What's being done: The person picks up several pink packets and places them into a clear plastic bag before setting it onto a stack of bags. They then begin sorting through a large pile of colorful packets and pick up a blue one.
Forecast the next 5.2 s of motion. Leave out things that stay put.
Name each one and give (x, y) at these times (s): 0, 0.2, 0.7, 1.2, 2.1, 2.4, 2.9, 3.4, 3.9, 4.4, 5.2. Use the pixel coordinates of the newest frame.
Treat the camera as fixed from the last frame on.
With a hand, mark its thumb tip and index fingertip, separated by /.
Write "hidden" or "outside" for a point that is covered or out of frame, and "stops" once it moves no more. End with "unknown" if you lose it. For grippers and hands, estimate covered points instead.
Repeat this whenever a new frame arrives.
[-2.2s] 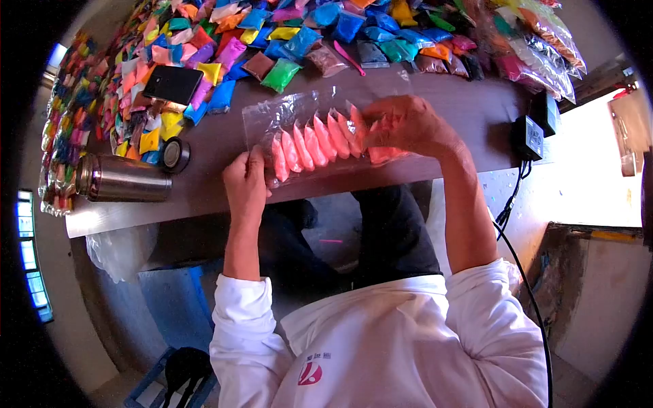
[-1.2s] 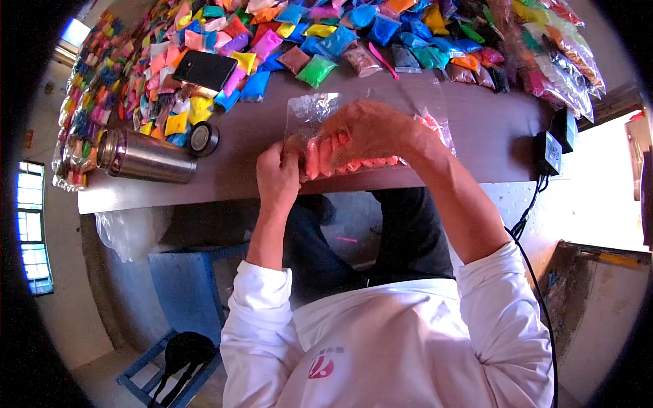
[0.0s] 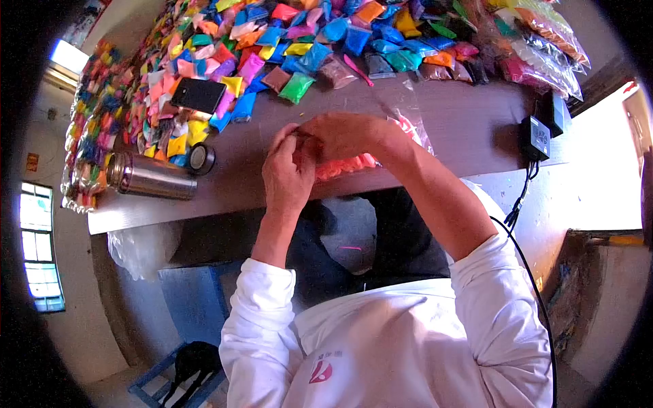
left hand: (310, 138)/(303, 134) (311, 143)/(304, 147) (310, 139)/(304, 145) (311, 139)/(305, 145) (314, 141)/(304, 144) (319, 138)/(309, 146) (319, 139)/(309, 150) (316, 139)/(306, 147) (316, 141)/(306, 149) (309, 138)/(302, 148) (322, 134)/(314, 148)
right hand: (319, 154)/(310, 141) (387, 79)/(376, 53) (390, 143)/(393, 128) (369, 152)/(364, 132) (334, 152)/(327, 141) (384, 89)/(379, 81) (395, 139)/(397, 122) (356, 130)/(356, 104) (328, 141)/(327, 132) (329, 144)/(328, 142) (393, 127)/(394, 118)

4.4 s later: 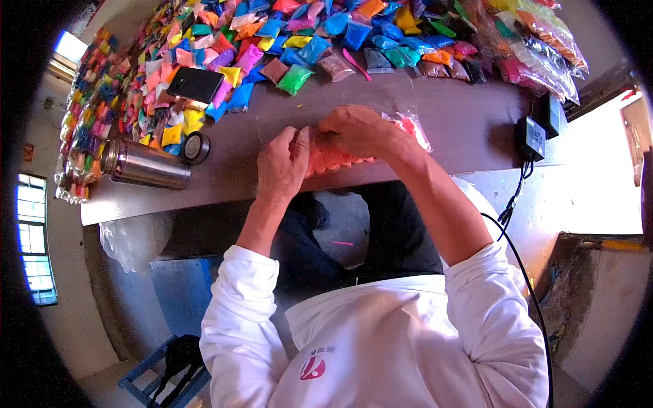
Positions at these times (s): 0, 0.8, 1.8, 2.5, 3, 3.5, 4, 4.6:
left hand: (306, 128)/(298, 139) (319, 125)/(310, 139) (262, 117)/(261, 118) (333, 143)/(326, 139) (337, 145)/(324, 145) (335, 140)/(326, 145) (336, 143)/(326, 145) (334, 138)/(329, 138)
right hand: (325, 136)/(324, 133) (389, 121)/(391, 112) (340, 154)/(331, 129) (348, 142)/(339, 127) (360, 141)/(354, 129) (379, 126)/(375, 118) (340, 98)/(339, 91) (334, 121)/(338, 117)

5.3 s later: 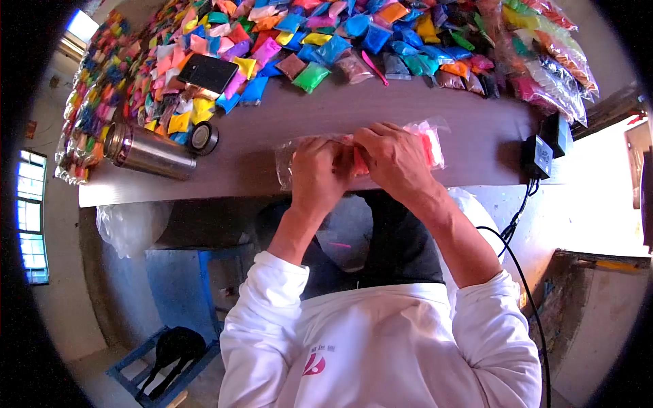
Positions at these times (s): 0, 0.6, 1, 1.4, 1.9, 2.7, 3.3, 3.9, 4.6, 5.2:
clear plastic bag of pink packets: (364, 155) (358, 156) (358, 155) (360, 155) (365, 154) (363, 153) (363, 154) (361, 155) (361, 156) (382, 136)
left hand: (350, 146)/(348, 143) (267, 139)/(278, 158) (273, 142)/(275, 159) (282, 154)/(278, 156) (285, 158)/(280, 158) (284, 158)/(278, 160) (284, 161)/(279, 160) (287, 163)/(282, 161) (285, 160)/(283, 158) (278, 158)/(279, 162)
right hand: (363, 151)/(358, 138) (365, 155)/(357, 142) (366, 154)/(357, 143) (374, 156)/(371, 149) (452, 110)/(442, 138) (444, 121)/(435, 131) (430, 135)/(437, 130) (384, 158)/(388, 128) (376, 168)/(369, 149) (388, 143)/(385, 132)

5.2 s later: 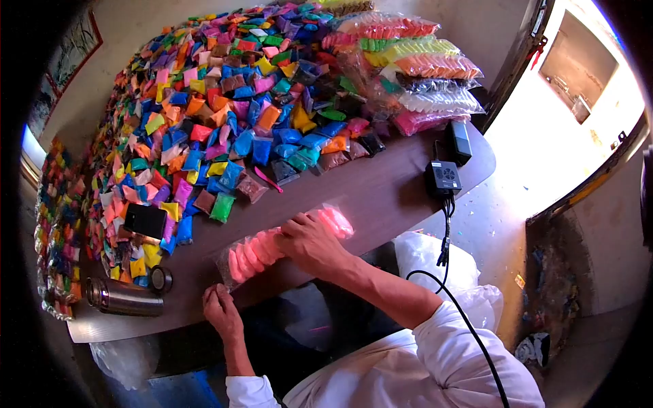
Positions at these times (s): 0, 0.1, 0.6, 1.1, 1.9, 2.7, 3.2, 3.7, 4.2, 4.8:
clear plastic bag of pink packets: (286, 242) (276, 240) (341, 65) (428, 31) (419, 38) (414, 39) stops
left hand: (219, 284)/(223, 286) (223, 281)/(225, 285) (229, 270)/(231, 286) (232, 265)/(231, 280) (232, 266)/(231, 282) (229, 269)/(229, 284) (228, 271)/(228, 284) (228, 268)/(228, 281) (227, 264)/(228, 278) (229, 269)/(228, 282)
right hand: (289, 247)/(284, 240) (284, 241)/(279, 234) (355, 56)/(350, 71) (431, 31)/(432, 31) (427, 36)/(425, 35) (422, 40)/(423, 32) (420, 36)/(423, 33) (413, 145)/(410, 135) outside/(567, 383) unknown

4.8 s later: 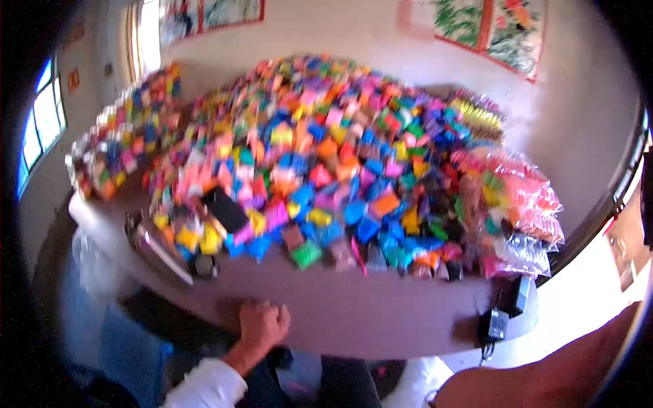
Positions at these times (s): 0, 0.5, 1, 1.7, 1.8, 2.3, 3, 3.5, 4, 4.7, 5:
left hand: (283, 307)/(274, 316) (284, 306)/(274, 316) (287, 306)/(277, 316) (286, 305)/(278, 315) (285, 306)/(277, 316) (286, 307)/(277, 314) (284, 312)/(274, 321) (306, 307)/(297, 316) (333, 310)/(321, 318) (356, 290)/(342, 297) (353, 287)/(339, 294)

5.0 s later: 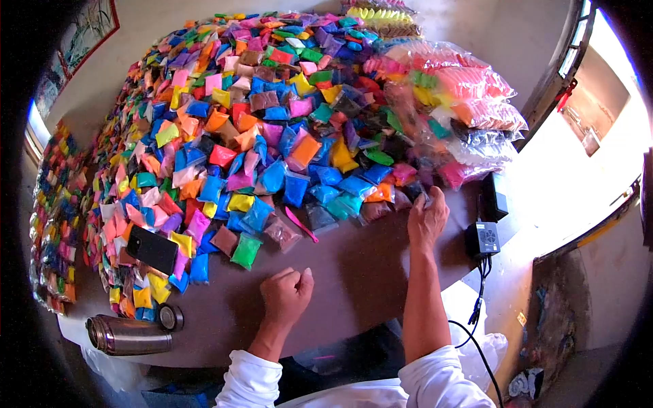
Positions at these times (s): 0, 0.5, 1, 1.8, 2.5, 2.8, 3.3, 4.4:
black packet: (416, 194) (394, 202) (290, 253) (292, 250) (286, 259) (305, 251) (407, 186) (395, 191)
left hand: (309, 269)/(299, 283) (307, 270)/(296, 283) (291, 266)/(294, 270) (286, 266)/(291, 272) (285, 265)/(295, 273) (293, 267)/(294, 277) (312, 272)/(301, 285) (307, 262)/(298, 271)
right hand: (422, 196)/(432, 188) (380, 213)/(386, 204) (297, 259)/(292, 246) (293, 254)/(287, 249) (299, 261)/(288, 252) (306, 259)/(300, 240) (405, 188)/(407, 169) (299, 189)/(312, 178)

